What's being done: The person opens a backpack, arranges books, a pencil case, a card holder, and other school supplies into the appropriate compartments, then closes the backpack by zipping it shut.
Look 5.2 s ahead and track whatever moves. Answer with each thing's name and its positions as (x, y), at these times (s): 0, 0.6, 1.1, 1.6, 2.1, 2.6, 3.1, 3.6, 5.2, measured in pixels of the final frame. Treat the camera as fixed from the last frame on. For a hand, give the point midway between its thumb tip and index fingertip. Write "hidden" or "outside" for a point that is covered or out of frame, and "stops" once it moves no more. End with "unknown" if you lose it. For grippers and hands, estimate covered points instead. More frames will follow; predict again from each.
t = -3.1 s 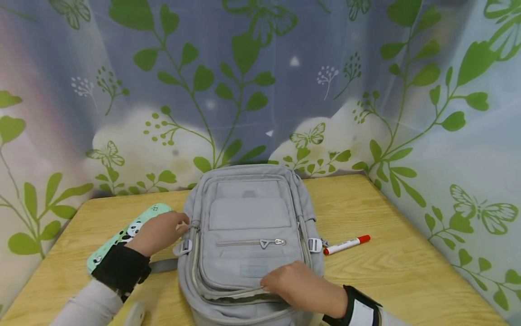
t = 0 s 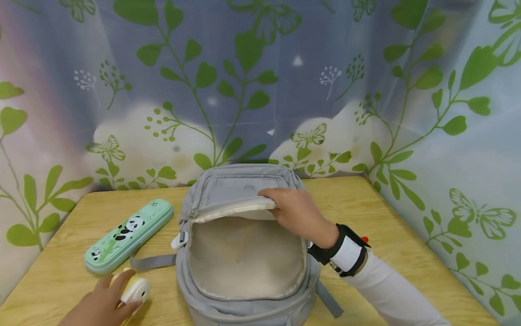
mint green panda pencil case: (129, 235) (129, 235) (129, 235) (129, 235) (129, 235) (129, 235) (133, 234) (112, 243) hidden
right hand: (264, 199) (261, 184) (259, 188) (261, 191) (266, 194) (268, 197) (267, 198) (266, 197) (261, 212)

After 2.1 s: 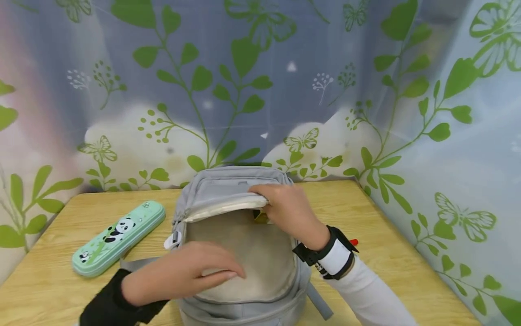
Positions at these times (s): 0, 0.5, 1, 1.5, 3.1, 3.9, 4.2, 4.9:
mint green panda pencil case: (120, 237) (120, 237) (123, 235) (102, 245) hidden hidden hidden hidden
left hand: (240, 266) (135, 209) (126, 236) (96, 239) unknown
right hand: (258, 196) (261, 199) (259, 200) (259, 199) (254, 214) (247, 270) (227, 225) unknown

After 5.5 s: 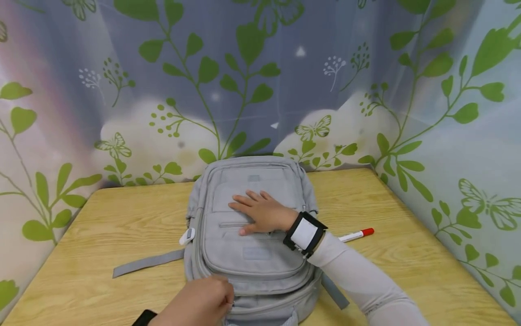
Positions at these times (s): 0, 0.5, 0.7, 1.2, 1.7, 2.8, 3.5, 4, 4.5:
left hand: (231, 298) (224, 304) (216, 308) (234, 288) (238, 274) (241, 282) (243, 283) (264, 227) (273, 205)
right hand: (237, 215) (240, 225) (236, 261) (246, 300) (259, 297) (321, 216) (306, 206) (306, 218) (316, 226)

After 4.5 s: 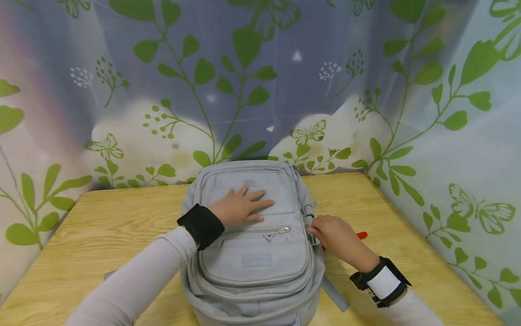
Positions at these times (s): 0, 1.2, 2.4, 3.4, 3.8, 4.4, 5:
right hand: (311, 230) (284, 295) (277, 272) (284, 269) (284, 269) (283, 272) (282, 233)

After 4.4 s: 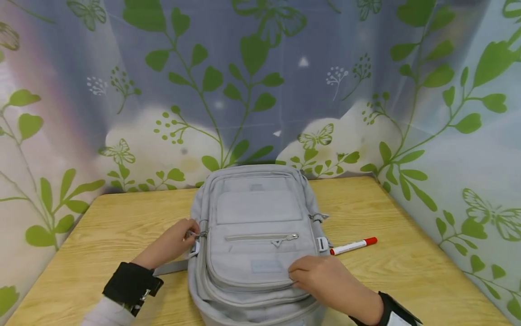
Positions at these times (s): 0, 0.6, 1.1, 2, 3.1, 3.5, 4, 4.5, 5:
white marker with red cap: (353, 246) (353, 246) (353, 246) (316, 242) hidden hidden hidden hidden hidden
left hand: (201, 230) (242, 241) (245, 227) (246, 200) (249, 199) (248, 205) (247, 261) (206, 223) (207, 230)
right hand: (290, 276) (289, 237) (342, 223) (329, 245) (250, 202) (252, 220) (262, 230) (254, 205) unknown

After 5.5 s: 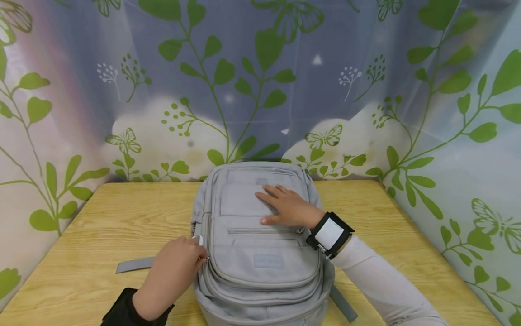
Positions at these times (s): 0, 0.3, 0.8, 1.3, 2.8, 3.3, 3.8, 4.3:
left hand: (208, 259) (218, 281) (249, 292) (240, 304) (241, 272) (240, 272) (241, 272) (216, 222)

